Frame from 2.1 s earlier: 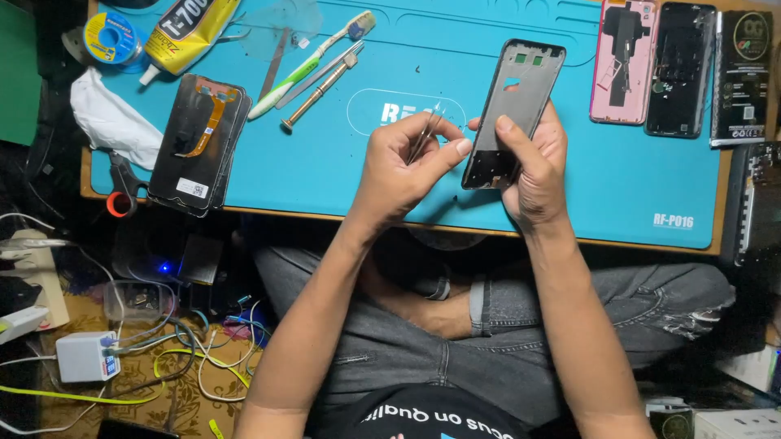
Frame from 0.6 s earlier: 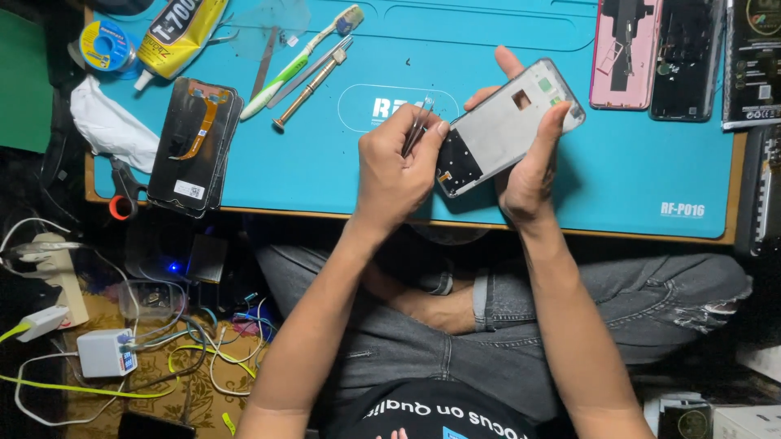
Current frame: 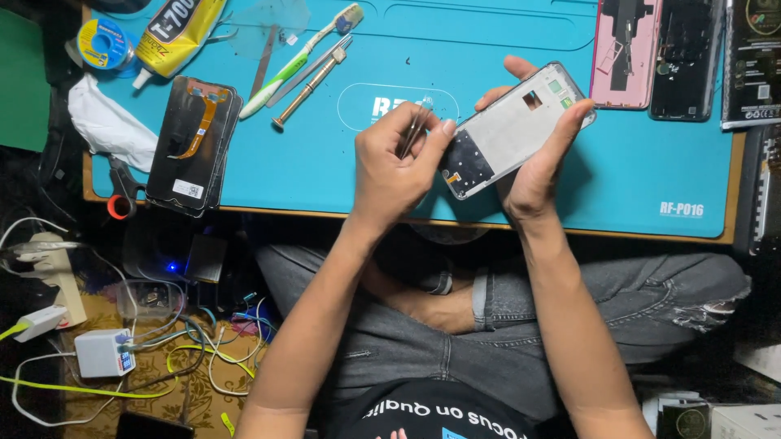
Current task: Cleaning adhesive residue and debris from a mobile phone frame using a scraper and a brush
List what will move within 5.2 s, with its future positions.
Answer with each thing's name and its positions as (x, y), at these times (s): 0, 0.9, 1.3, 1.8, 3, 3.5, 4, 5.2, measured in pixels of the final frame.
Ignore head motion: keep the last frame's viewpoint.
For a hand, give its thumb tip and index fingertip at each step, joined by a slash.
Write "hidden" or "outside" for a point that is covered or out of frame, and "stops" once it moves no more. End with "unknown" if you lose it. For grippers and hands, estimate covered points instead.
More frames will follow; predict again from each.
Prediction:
silver phone frame: (516, 130) (513, 132) (511, 132) (511, 127) (512, 124) (517, 130) (520, 126) (533, 112)
left hand: (448, 128)/(439, 142) (460, 144)/(457, 127) (449, 142)/(457, 130) (448, 136)/(449, 115) (448, 132)/(452, 124) (450, 129)/(458, 126) (447, 126)/(455, 123) (478, 142)/(457, 100)
right hand: (591, 112)/(510, 64) (597, 114)/(519, 62) (595, 114)/(510, 60) (596, 110)/(507, 57) (595, 96)/(498, 53) (601, 95)/(500, 59) (623, 102)/(500, 50) (611, 95)/(488, 80)

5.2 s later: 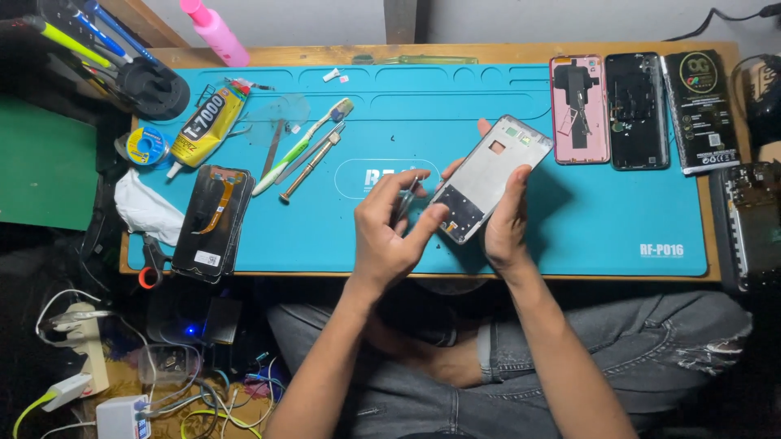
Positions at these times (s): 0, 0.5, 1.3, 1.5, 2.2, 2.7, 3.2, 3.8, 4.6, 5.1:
curved metal tweezers: (405, 204) (392, 201) (394, 195) (394, 195) (403, 208) (410, 210) (404, 208) (416, 218) stops
left hand: (447, 207)/(429, 175) (412, 186)/(419, 174) (404, 184)/(415, 167) (401, 185)/(397, 153) (418, 194)/(418, 191) (425, 201)/(421, 205) (418, 196)/(417, 200) (431, 208)/(438, 192) (433, 206)/(445, 196) (433, 205)/(444, 195)
right hand: (545, 165)/(455, 156) (536, 162)/(456, 158) (527, 161)/(447, 158) (531, 165)/(462, 134) (542, 164)/(464, 140) (547, 161)/(463, 144) (545, 157)/(462, 145) (542, 160)/(466, 138) (531, 162)/(460, 144) (538, 158)/(463, 139)

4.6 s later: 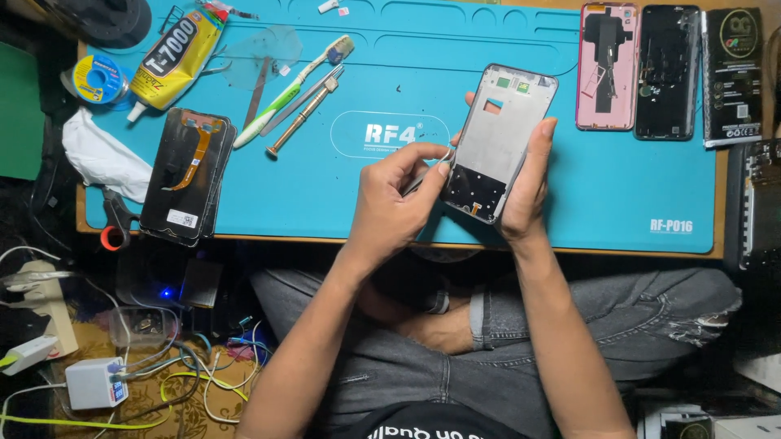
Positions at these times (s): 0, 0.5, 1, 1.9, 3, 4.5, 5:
left hand: (439, 168)/(453, 157) (438, 167)/(453, 156) (429, 161)/(440, 130) (441, 170)/(459, 154) (436, 166)/(452, 140) (445, 167)/(464, 140) (449, 164)/(468, 136)
right hand: (559, 122)/(473, 95) (568, 118)/(477, 89) (570, 121)/(479, 92) (564, 121)/(473, 97) (570, 123)/(481, 81) (566, 126)/(505, 84) (573, 129)/(509, 79)

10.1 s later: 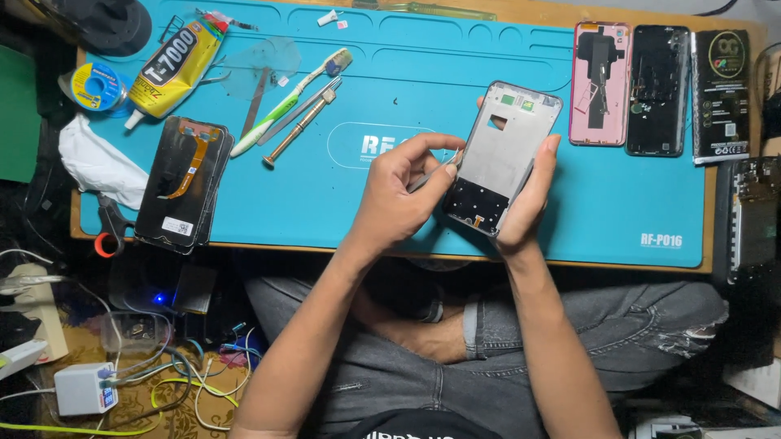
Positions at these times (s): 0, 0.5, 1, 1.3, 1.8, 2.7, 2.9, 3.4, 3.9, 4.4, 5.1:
curved metal tweezers: (428, 174) (429, 174) (431, 155) (428, 166) (435, 135) (436, 142) (436, 124) (432, 125) (428, 142) (432, 153) (425, 137)
left hand: (447, 170)/(462, 144) (448, 170)/(462, 148) (448, 150)/(448, 117) (445, 160)/(445, 128) (450, 128)/(451, 96) (453, 138)/(460, 105) (454, 118)/(459, 83) (450, 117)/(451, 80) (445, 136)/(446, 99) (448, 147)/(450, 111) (445, 138)/(449, 97)
right hand: (555, 147)/(500, 102) (556, 146)/(499, 105) (544, 149)/(485, 112) (549, 143)/(489, 106) (544, 144)/(484, 113) (547, 146)/(490, 115) (543, 148)/(485, 123) (540, 145)/(480, 124) (540, 143)/(480, 119) (549, 142)/(485, 109) (535, 143)/(476, 116)

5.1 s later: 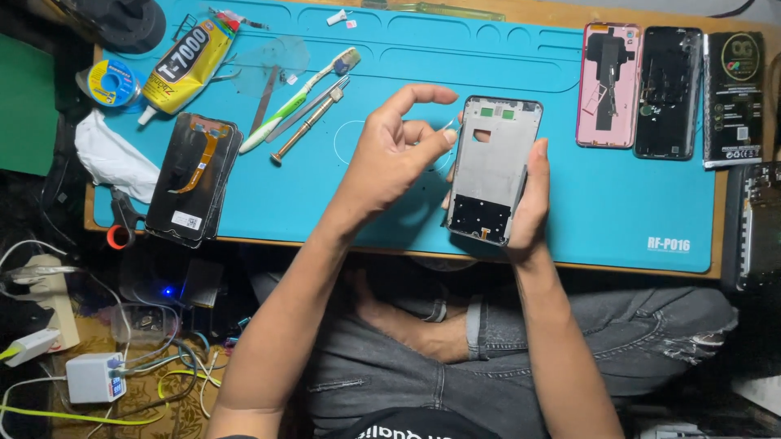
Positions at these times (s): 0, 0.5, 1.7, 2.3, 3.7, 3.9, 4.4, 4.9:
curved metal tweezers: (428, 139) (434, 170) (425, 127) (389, 140) (427, 136) stops
left hand: (448, 140)/(454, 100) (445, 164)/(449, 127) (450, 123)/(457, 124) (419, 131)/(417, 140) (446, 126)/(455, 105) (445, 127)/(456, 107) (447, 126)/(458, 110) (446, 122)/(459, 117)
right hand: (539, 147)/(481, 119) (548, 144)/(491, 110) (531, 154)/(481, 135) (547, 143)/(467, 153) (528, 140)/(490, 120) (528, 138)/(495, 117) (533, 138)/(492, 116) (541, 152)/(489, 126)

